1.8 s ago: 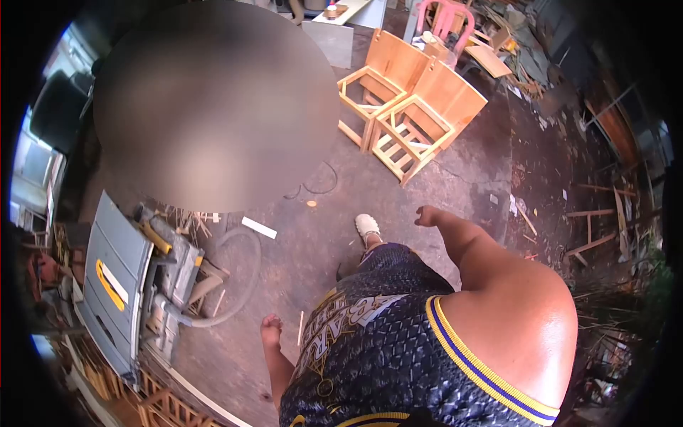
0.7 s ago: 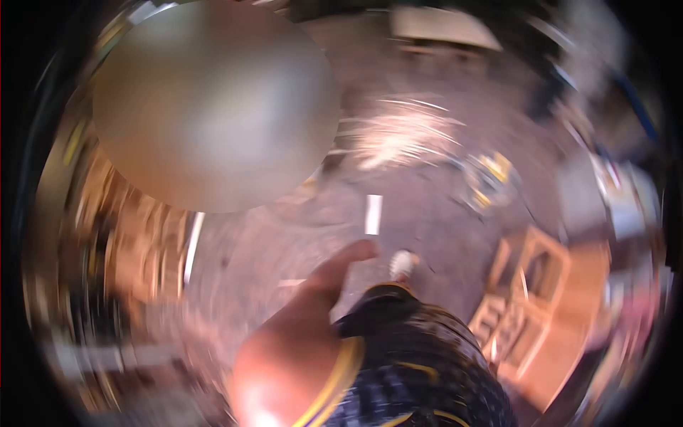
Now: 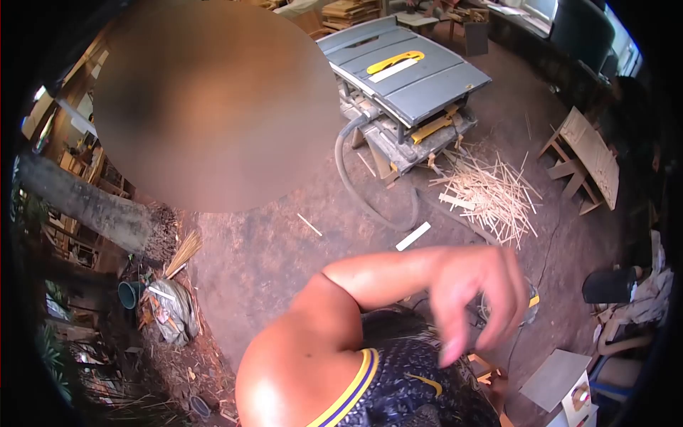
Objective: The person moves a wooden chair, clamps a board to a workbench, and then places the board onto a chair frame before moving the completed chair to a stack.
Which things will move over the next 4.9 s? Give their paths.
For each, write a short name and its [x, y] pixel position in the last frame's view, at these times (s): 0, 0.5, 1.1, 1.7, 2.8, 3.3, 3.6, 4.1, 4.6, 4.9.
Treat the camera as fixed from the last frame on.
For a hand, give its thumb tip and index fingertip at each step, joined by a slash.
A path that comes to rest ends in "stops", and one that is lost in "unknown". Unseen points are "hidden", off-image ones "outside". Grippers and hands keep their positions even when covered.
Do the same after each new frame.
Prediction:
left hand: [448, 355]/[482, 335] outside unknown
right hand: [495, 372]/[499, 368] [487, 389]/[491, 386] [466, 395]/[471, 393] [432, 420]/[433, 420] [410, 386]/[415, 385] [393, 353]/[409, 347] [384, 373]/[392, 370] [386, 394]/[399, 391] [415, 406]/[423, 404] [449, 387]/[459, 386]

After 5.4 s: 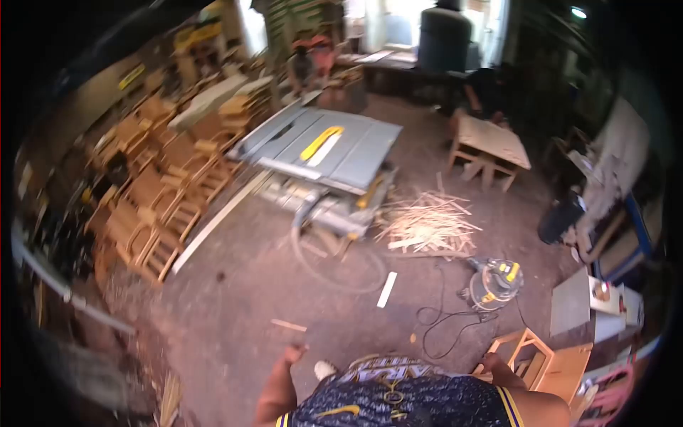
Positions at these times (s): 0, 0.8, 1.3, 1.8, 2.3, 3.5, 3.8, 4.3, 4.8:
left hand: [307, 346]/[303, 342] [224, 331]/[224, 333] [194, 272]/[195, 274] [200, 220]/[201, 222] [220, 226]/[223, 228] [359, 276]/[360, 276] [395, 275]/[394, 274] [433, 305]/[432, 303] [480, 353]/[476, 349]
right hand: [479, 362]/[479, 359] [360, 283]/[364, 284] [311, 236]/[320, 239] [276, 299]/[274, 313] [254, 338]/[248, 346] [438, 369]/[466, 375] [438, 404]/[450, 421] outside outside

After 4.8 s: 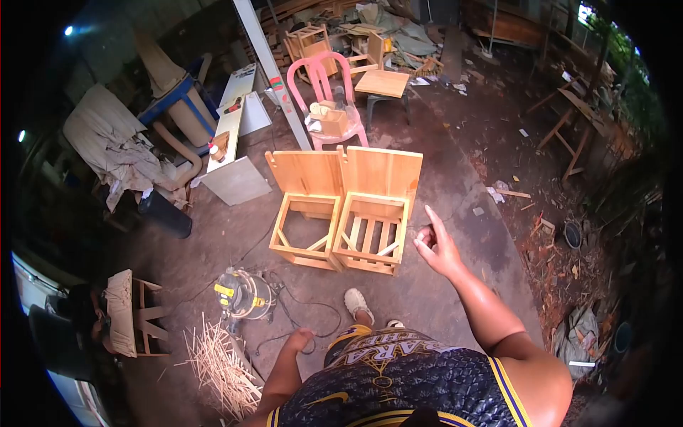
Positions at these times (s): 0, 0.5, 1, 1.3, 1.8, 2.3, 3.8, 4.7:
left hand: [314, 332]/[312, 333] [310, 251]/[310, 253] [301, 249]/[300, 252] [303, 243]/[301, 245] [330, 242]/[325, 245] [337, 263]/[329, 269] [299, 378]/[301, 381] [453, 426]/[455, 423]
right hand: [418, 243]/[429, 208] [375, 184]/[380, 163] [359, 147]/[359, 122] [376, 138]/[378, 140] [405, 128]/[410, 131] [415, 171]/[407, 152] [299, 267]/[296, 266] [331, 420]/[325, 417]

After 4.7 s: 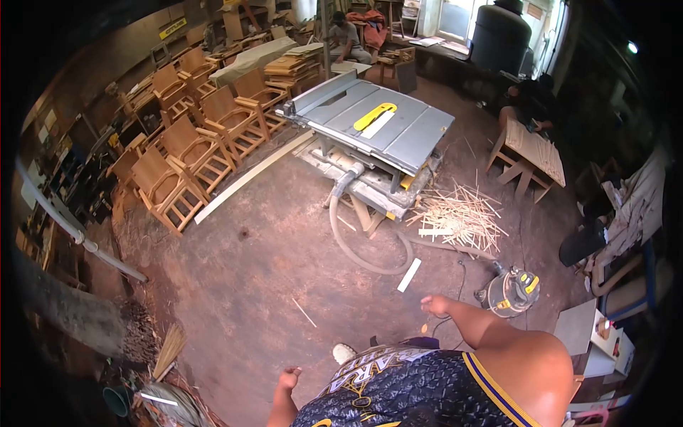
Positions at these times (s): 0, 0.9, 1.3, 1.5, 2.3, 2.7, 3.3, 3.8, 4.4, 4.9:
left hand: [302, 370]/[299, 370] [210, 305]/[211, 309] [192, 252]/[192, 256] [192, 211]/[192, 215] [209, 153]/[210, 156] [174, 183]/[175, 188] [170, 184]/[170, 189] [164, 157]/[163, 162] [152, 210]/[153, 215] [121, 237]/[122, 239]
right hand: [422, 310]/[423, 304] [292, 220]/[293, 218] [288, 213]/[296, 212] [283, 213]/[293, 215] [265, 205]/[270, 209] [242, 169]/[248, 170] [229, 146]/[235, 147] [224, 134]/[227, 136] [198, 148]/[202, 148] [160, 173]/[164, 174]

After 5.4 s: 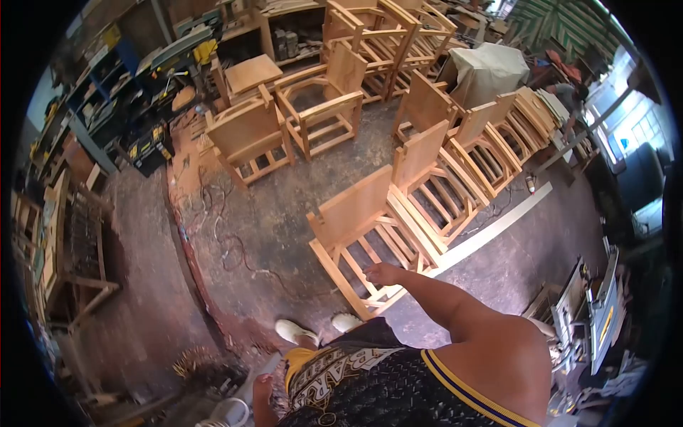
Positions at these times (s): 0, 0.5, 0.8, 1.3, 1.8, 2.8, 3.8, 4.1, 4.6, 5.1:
left hand: [270, 378]/[270, 377] [208, 293]/[208, 291] [213, 236]/[214, 235] [230, 159]/[229, 160] [315, 91]/[316, 95] [423, 28]/[424, 29] [417, 15]/[412, 17] stops
right hand: [368, 279]/[367, 277] [362, 298]/[367, 292] [344, 235]/[346, 238] [372, 140]/[372, 146] [379, 127]/[378, 137] [443, 84]/[443, 86] [425, 82]/[428, 90] [420, 98]/[423, 105] [427, 53]/[428, 58] [445, 44]/[447, 47]

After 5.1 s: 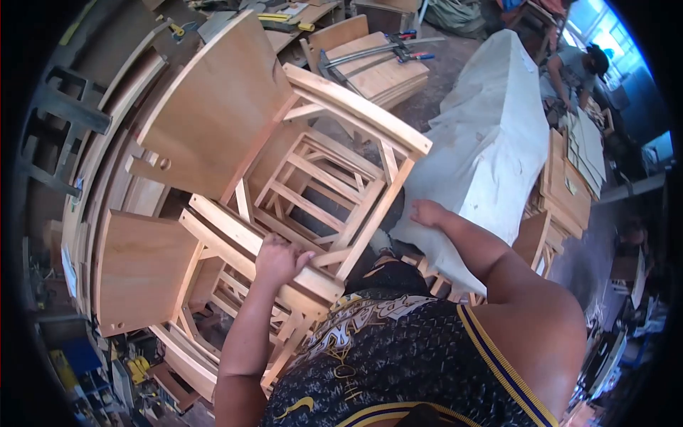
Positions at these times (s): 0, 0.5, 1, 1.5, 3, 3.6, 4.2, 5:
left hand: [314, 255]/[300, 254] [306, 251]/[294, 252] [276, 234]/[268, 235] [246, 201]/[240, 203] [264, 84]/[250, 88] [283, 63]/[262, 53] [301, 59]/[278, 50] [311, 62]/[289, 54]
right hand: [409, 214]/[413, 207] [420, 203]/[424, 203] [400, 110]/[388, 125] [371, 87]/[375, 107] [337, 73]/[339, 80] [348, 69]/[353, 70] [386, 47]/[381, 45] [392, 48]/[388, 48]

